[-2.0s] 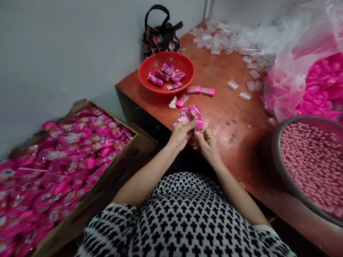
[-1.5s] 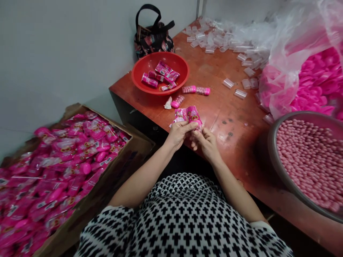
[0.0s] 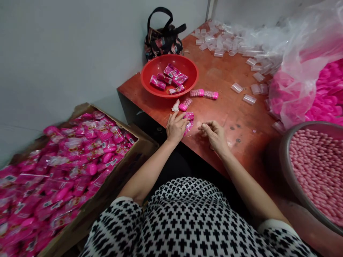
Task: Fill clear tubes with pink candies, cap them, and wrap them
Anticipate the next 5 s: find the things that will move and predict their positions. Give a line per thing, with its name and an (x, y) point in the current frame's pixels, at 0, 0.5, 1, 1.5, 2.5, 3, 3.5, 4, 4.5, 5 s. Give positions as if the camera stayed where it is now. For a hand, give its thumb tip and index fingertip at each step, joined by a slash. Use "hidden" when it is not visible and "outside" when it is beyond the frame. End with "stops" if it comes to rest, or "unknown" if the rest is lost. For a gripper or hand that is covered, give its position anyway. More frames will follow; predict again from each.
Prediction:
pink-capped candy tube: (185, 104) (185, 104) (185, 105) (189, 137) (199, 133) (201, 130) (193, 132) hidden hidden hidden
pink printed wrapper: (187, 126) (186, 123) (179, 132) (181, 126) (195, 120) (197, 122) (190, 124) (114, 134) stops
left hand: (188, 121)/(190, 119) (186, 128)/(186, 131) (172, 126)/(170, 133) (176, 122)/(175, 124) (201, 130)/(197, 131) (205, 132)/(202, 136) (195, 136)/(194, 137) (179, 116)/(175, 108) (185, 115)/(183, 108) (188, 120)/(191, 121)
right hand: (202, 123)/(203, 125) (187, 122)/(188, 117) (189, 104)/(187, 102) (189, 141)/(190, 145) (197, 140)/(196, 142) (203, 138)/(204, 136) (201, 139)/(203, 136) (204, 134)/(204, 136) (205, 133)/(205, 136) (199, 123)/(200, 126)

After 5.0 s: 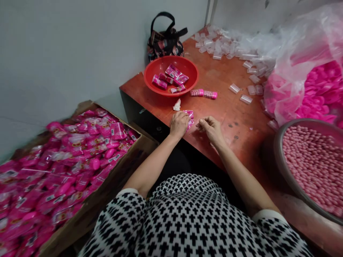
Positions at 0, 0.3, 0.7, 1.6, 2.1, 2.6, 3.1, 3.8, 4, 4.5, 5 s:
pink-capped candy tube: (197, 93) (197, 93) (197, 93) (197, 93) (197, 93) (204, 111) (197, 132) (203, 131) (205, 126) (202, 126) hidden
pink printed wrapper: (189, 124) (189, 117) (195, 121) (185, 122) (185, 130) (182, 124) (188, 121) (201, 116) (203, 118) (201, 123) hidden
left hand: (189, 118)/(191, 118) (195, 123)/(197, 121) (194, 120)/(193, 123) (185, 119)/(185, 122) (189, 130)/(187, 133) (180, 123)/(180, 125) (188, 119)/(187, 122) (207, 122)/(203, 129) (210, 126)/(206, 131) (207, 131)/(205, 134) (160, 116)/(161, 109)
right hand: (200, 119)/(201, 123) (196, 117)/(200, 112) (194, 113)/(199, 108) (196, 113)/(195, 105) (196, 118)/(197, 119) (201, 116)/(206, 117) (196, 136)/(199, 136) (204, 134)/(204, 134) (204, 133)/(207, 132) (205, 135)/(207, 131) (205, 128)/(206, 129)

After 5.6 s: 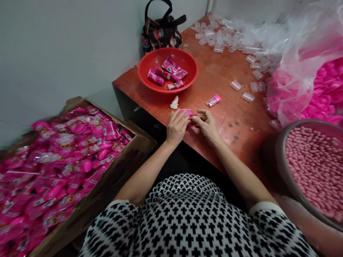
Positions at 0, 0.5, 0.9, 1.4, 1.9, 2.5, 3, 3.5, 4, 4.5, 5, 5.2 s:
pink-capped candy tube: (213, 101) (214, 101) (210, 100) (195, 128) (199, 129) (192, 132) (195, 121) hidden hidden hidden hidden hidden
pink printed wrapper: (188, 116) (191, 125) (183, 123) (186, 122) (196, 119) (193, 126) (194, 116) hidden hidden hidden hidden hidden
pink printed wrapper: hidden hidden hidden hidden hidden hidden hidden hidden hidden (187, 119) (189, 119) (189, 127)
left hand: (190, 120)/(191, 116) (195, 126)/(192, 128) (182, 117)/(181, 123) (186, 115)/(184, 120) (201, 120)/(198, 124) (206, 125)/(202, 129) (206, 131)/(199, 129) unknown
right hand: (193, 117)/(198, 112) (205, 105)/(206, 111) (207, 101)/(212, 104) (194, 135)/(198, 136) (197, 135)/(201, 134) (199, 130)/(201, 133) (201, 127)/(200, 128) (203, 125)/(199, 128) (211, 123)/(212, 128) (202, 122)/(203, 124) (191, 121)/(194, 114) (195, 118)/(196, 115)

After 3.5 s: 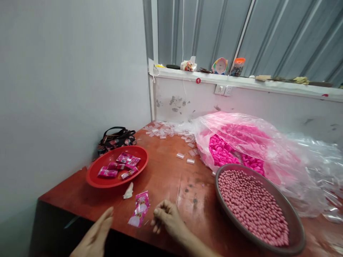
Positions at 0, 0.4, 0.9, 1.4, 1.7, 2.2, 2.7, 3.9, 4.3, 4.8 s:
pink printed wrapper: hidden hidden (149, 205) (149, 205) (149, 217) (150, 221) (128, 243) (152, 201) (153, 201) (144, 200)
right hand: (155, 209)/(157, 212) (167, 201)/(171, 205) (158, 203)/(162, 205) (147, 208)/(151, 198) (152, 202)/(154, 198) (215, 183)/(214, 184) (148, 213)/(147, 212) (230, 238)/(226, 235) (238, 160)/(236, 161) (197, 159)/(196, 160)

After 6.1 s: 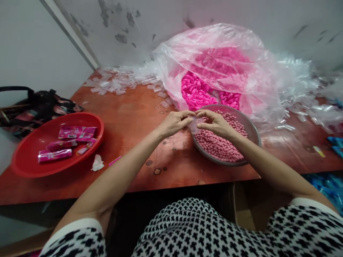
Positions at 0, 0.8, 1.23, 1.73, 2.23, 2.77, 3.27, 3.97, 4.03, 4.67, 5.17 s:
clear plastic tube: (198, 123) (212, 127) (212, 128) (202, 126) (200, 123) (199, 122) (197, 121) (199, 125) (200, 126) (204, 129) (200, 128)
clear plastic tube: (192, 125) (204, 134) (205, 133) stops
left hand: (194, 119)/(196, 116) (207, 132)/(206, 134) (206, 146)/(197, 149) (207, 131)/(203, 125) (207, 127)/(199, 126) (203, 126)/(201, 121) (199, 125)/(199, 119) (202, 130)/(204, 128) (200, 130)/(203, 128) (204, 133)/(208, 132) (203, 132)/(207, 131)
right hand: (197, 126)/(196, 119) (211, 134)/(208, 130) (212, 134)/(209, 124) (206, 125)/(202, 123) (227, 110)/(225, 109) (210, 94)/(206, 94) unknown

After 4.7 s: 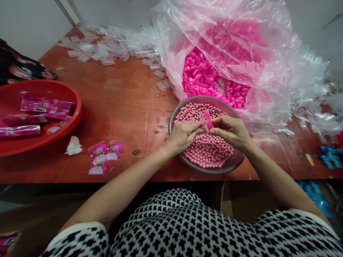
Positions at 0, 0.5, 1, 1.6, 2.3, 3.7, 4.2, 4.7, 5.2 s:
clear plastic tube: (204, 126) (200, 124) (197, 127) (197, 119) (188, 111) (152, 126) stops
clear plastic tube: (205, 129) (205, 129) (205, 129) (205, 129) hidden (205, 113) (195, 124) (202, 118) (202, 123)
pink plastic cap: (208, 119) (204, 118) (201, 124) (200, 113) (189, 101) (158, 122) stops
left hand: (203, 130)/(207, 129) (202, 129)/(206, 128) (200, 132)/(198, 137) (198, 120)/(200, 121) (190, 108)/(190, 107) (206, 121)/(206, 119) (189, 115)/(194, 111) (204, 126)/(205, 120) (203, 129)/(204, 124)
right hand: (208, 131)/(207, 127) (205, 130)/(207, 129) (204, 133)/(203, 128) (198, 132)/(201, 105) (194, 124)/(201, 90) (209, 120)/(210, 111) (200, 128)/(198, 130) (207, 126)/(207, 113) (208, 129)/(206, 126)

